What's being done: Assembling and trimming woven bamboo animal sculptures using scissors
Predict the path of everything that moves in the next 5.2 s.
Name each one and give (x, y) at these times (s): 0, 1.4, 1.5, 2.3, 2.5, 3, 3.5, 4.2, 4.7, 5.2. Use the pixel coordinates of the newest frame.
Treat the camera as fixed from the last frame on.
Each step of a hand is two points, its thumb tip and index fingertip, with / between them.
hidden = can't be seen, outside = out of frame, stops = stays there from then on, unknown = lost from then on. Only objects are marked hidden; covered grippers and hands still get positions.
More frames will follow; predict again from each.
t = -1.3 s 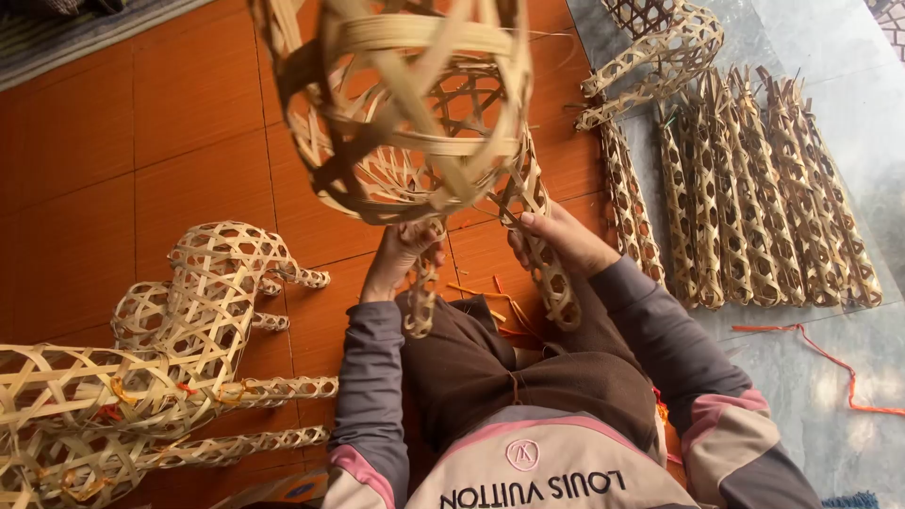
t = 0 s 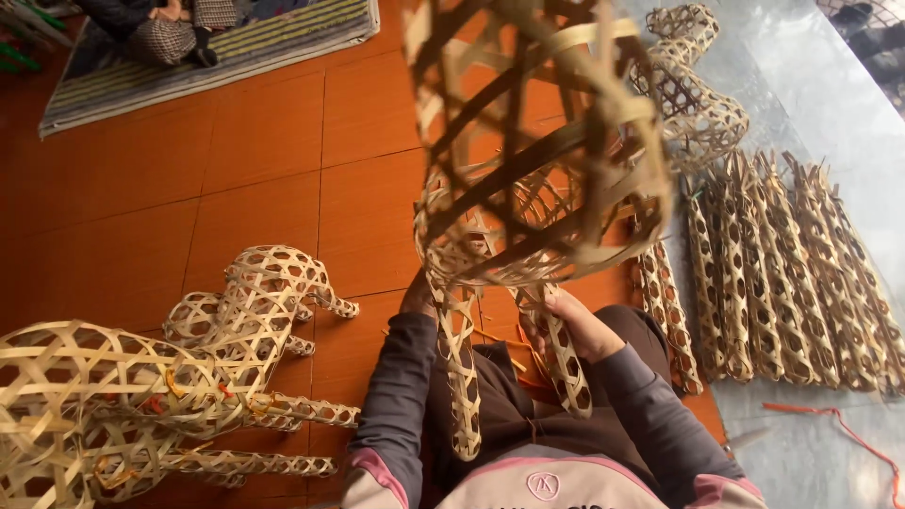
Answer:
woven bamboo horse frame: (516, 191) (458, 302) (452, 298) (443, 245) (443, 247) (422, 211) (407, 223) (416, 211) (486, 260) (479, 267)
red-handled scissors: (733, 447) (733, 447) (733, 447) (721, 449) (721, 440) (691, 400) (654, 331) (671, 353) (716, 469) (731, 467)
woven bamboo tube: (670, 311) (670, 311) (670, 311) (670, 311) (670, 311) (670, 311) (670, 311) (670, 311) (670, 311) (672, 272)
left hand: (415, 234)/(410, 223) (464, 350)/(445, 320) (451, 344)/(428, 315) (455, 276)/(425, 269) (446, 258)/(442, 267) (384, 218)/(387, 234) (366, 247)/(353, 247) (426, 235)/(384, 221) (490, 321)/(474, 296) (487, 336)/(479, 325)
right hand: (543, 299)/(521, 303) (555, 258)/(575, 234) (554, 257)/(573, 239) (696, 462)/(715, 476) (682, 456)/(723, 451) (677, 409)/(689, 393) (638, 357)/(648, 339) (659, 372)/(666, 364) (700, 438)/(710, 453) (667, 331)/(670, 325)

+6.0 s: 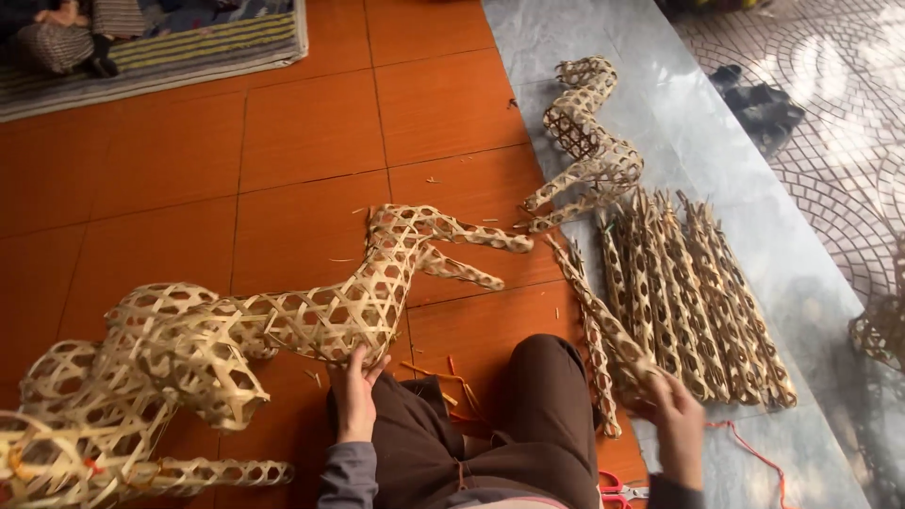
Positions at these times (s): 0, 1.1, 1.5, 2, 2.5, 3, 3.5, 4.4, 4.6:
woven bamboo horse frame: (365, 304) (439, 284) (443, 287) (440, 310) (463, 303) stops
woven bamboo tube: (615, 332) (422, 297) (446, 296) (455, 321) (505, 321) (472, 351) (435, 348) (331, 367) (320, 376)
left hand: (362, 347)/(349, 345) (404, 340)/(407, 335) (406, 338)/(388, 346) (402, 333)/(381, 320) (476, 316)/(472, 279) (446, 334)/(440, 332) (407, 361)/(393, 335) (362, 380)/(363, 368) (357, 386)/(365, 374)
right hand: (650, 379)/(644, 368) (439, 446)/(433, 412) (454, 376)/(451, 367) (454, 311)/(462, 297) (475, 365)/(481, 339) (669, 415)/(667, 411) (460, 395)/(463, 395) (443, 402)/(439, 393) (446, 392)/(443, 382)

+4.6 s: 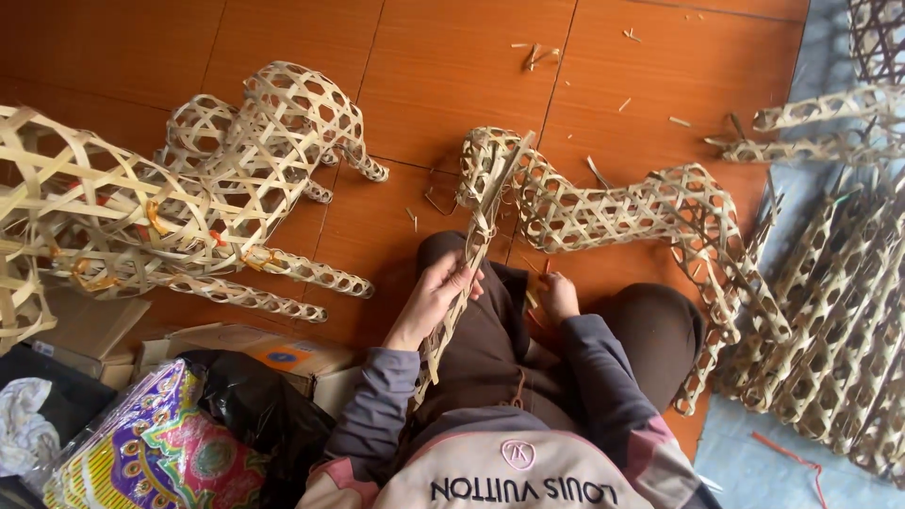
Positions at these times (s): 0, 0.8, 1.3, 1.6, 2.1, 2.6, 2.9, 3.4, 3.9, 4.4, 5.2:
woven bamboo tube: (464, 276) (497, 316) (509, 326) (528, 362) (542, 375) (526, 320) (514, 304) (455, 335) (517, 302) (502, 296) (482, 294)
orange tying strip: (537, 294) (510, 258) (592, 257) (554, 242) (551, 254) (604, 237) (569, 327) (515, 265) (625, 335) (557, 237) (566, 282)
left hand: (471, 267)/(481, 256) (501, 302)/(525, 306) (511, 315)/(538, 315) (536, 349)/(563, 360) (554, 362)/(582, 377) (540, 318)/(552, 327) (530, 288)/(550, 290) (568, 310)/(561, 313) (523, 272)/(527, 313) (527, 285)/(525, 308) (529, 294)/(534, 251)
right hand: (533, 290)/(534, 278) (549, 284)/(534, 280) (571, 285)/(577, 283) (558, 271)/(558, 271) (547, 265)/(550, 262) (590, 266)/(590, 267) (590, 331)/(588, 333) (557, 284)/(566, 289) (711, 277)/(714, 291) (534, 280)/(552, 307) (530, 290)/(558, 310)

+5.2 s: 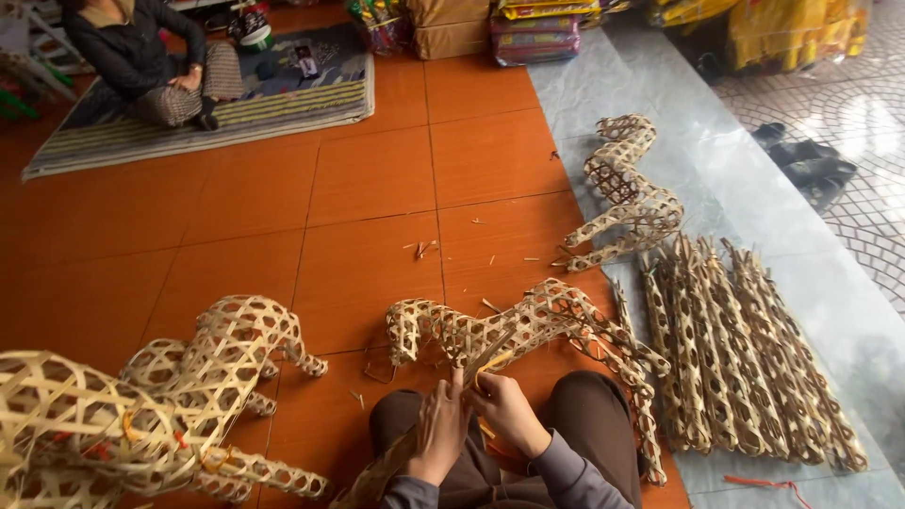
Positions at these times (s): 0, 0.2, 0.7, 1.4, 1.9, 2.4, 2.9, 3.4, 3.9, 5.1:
woven bamboo tube: (431, 417) (418, 441) (417, 463) (413, 417) (419, 458) (416, 440) (370, 474) (414, 455) (419, 454) (484, 469)
orange tying strip: (488, 375) (482, 374) (471, 361) (504, 353) (449, 396) (444, 388) (491, 428) (467, 400) (467, 395) (503, 397)
left hand: (469, 402)/(458, 364) (470, 399)/(465, 392) (470, 403)/(472, 405) (425, 388)/(432, 399) (455, 411)/(467, 399) (444, 390)/(453, 390) (469, 430)/(462, 446) (465, 405)/(472, 400) (474, 390)/(477, 381) (503, 408)/(499, 402)
right hand: (466, 394)/(491, 399) (466, 397)/(489, 404) (473, 385)/(492, 397) (505, 363)/(490, 352) (461, 406)/(452, 406) (463, 399)/(457, 397) (484, 425)/(491, 421) (481, 400)/(470, 402) (482, 418)/(482, 420) (511, 401)/(506, 398)

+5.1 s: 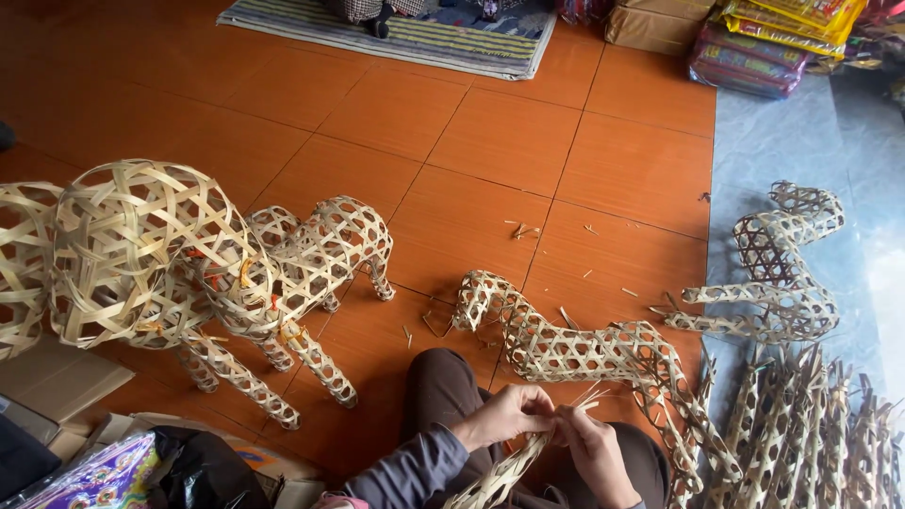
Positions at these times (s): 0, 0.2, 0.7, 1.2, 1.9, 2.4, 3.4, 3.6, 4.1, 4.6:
woven bamboo tube: (509, 469) (508, 468) (506, 461) (499, 462) (497, 458) (493, 452) (486, 469) (486, 464) (485, 456) (474, 463)
orange tying strip: (554, 414) (547, 413) (540, 404) (505, 386) (524, 408) (509, 399) (536, 432) (530, 412) (539, 401) (535, 399)
left hand: (553, 426)/(551, 418) (555, 434)/(554, 424) (542, 422)/(535, 420) (534, 421)/(528, 415) (525, 411)/(524, 409) (512, 401)/(505, 407) (523, 408)/(521, 420) (527, 409)/(523, 416) (528, 414)/(534, 410) (521, 403)/(529, 378)
right hand: (560, 422)/(555, 416) (555, 411)/(550, 408) (562, 410)/(543, 393) (537, 419)/(539, 421) (533, 420)/(528, 410) (540, 426)/(543, 431) (526, 428)/(535, 427) (531, 430)/(534, 435) (534, 413)/(534, 415) (523, 415)/(523, 410)

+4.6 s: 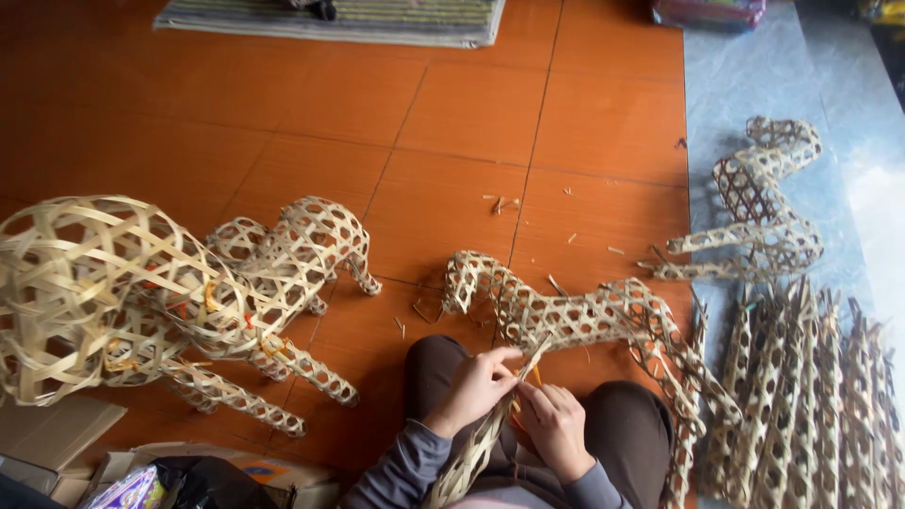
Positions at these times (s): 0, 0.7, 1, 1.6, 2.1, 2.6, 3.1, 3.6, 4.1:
red-handled scissors: hidden outside outside outside outside outside (627, 477) (557, 449) (542, 410)
woven bamboo tube: (478, 445) (488, 450) (480, 464) (473, 459) (482, 420) (486, 420) (467, 440) (464, 440) (463, 464)
orange tying strip: (530, 373) (526, 398) (524, 397) (522, 399) (540, 368) (516, 349) (502, 347) (498, 351) (559, 409)
red ribbon: hidden hidden hidden hidden hidden hidden (653, 444) (694, 463) (694, 463)
left hand: (517, 379)/(523, 354) (514, 388)/(521, 382) (525, 406)/(521, 396) (513, 401)/(507, 407) (537, 388)/(538, 392) (533, 373)/(536, 372) (510, 353)/(514, 353) (504, 358)/(509, 355) (543, 422)/(549, 418)
right hand: (521, 391)/(520, 387) (530, 400)/(529, 402) (527, 396)/(523, 399) (534, 391)/(545, 377) (685, 495)/outside outside (630, 485)/(628, 446) (548, 484)/(560, 445) (535, 423)/(531, 434)

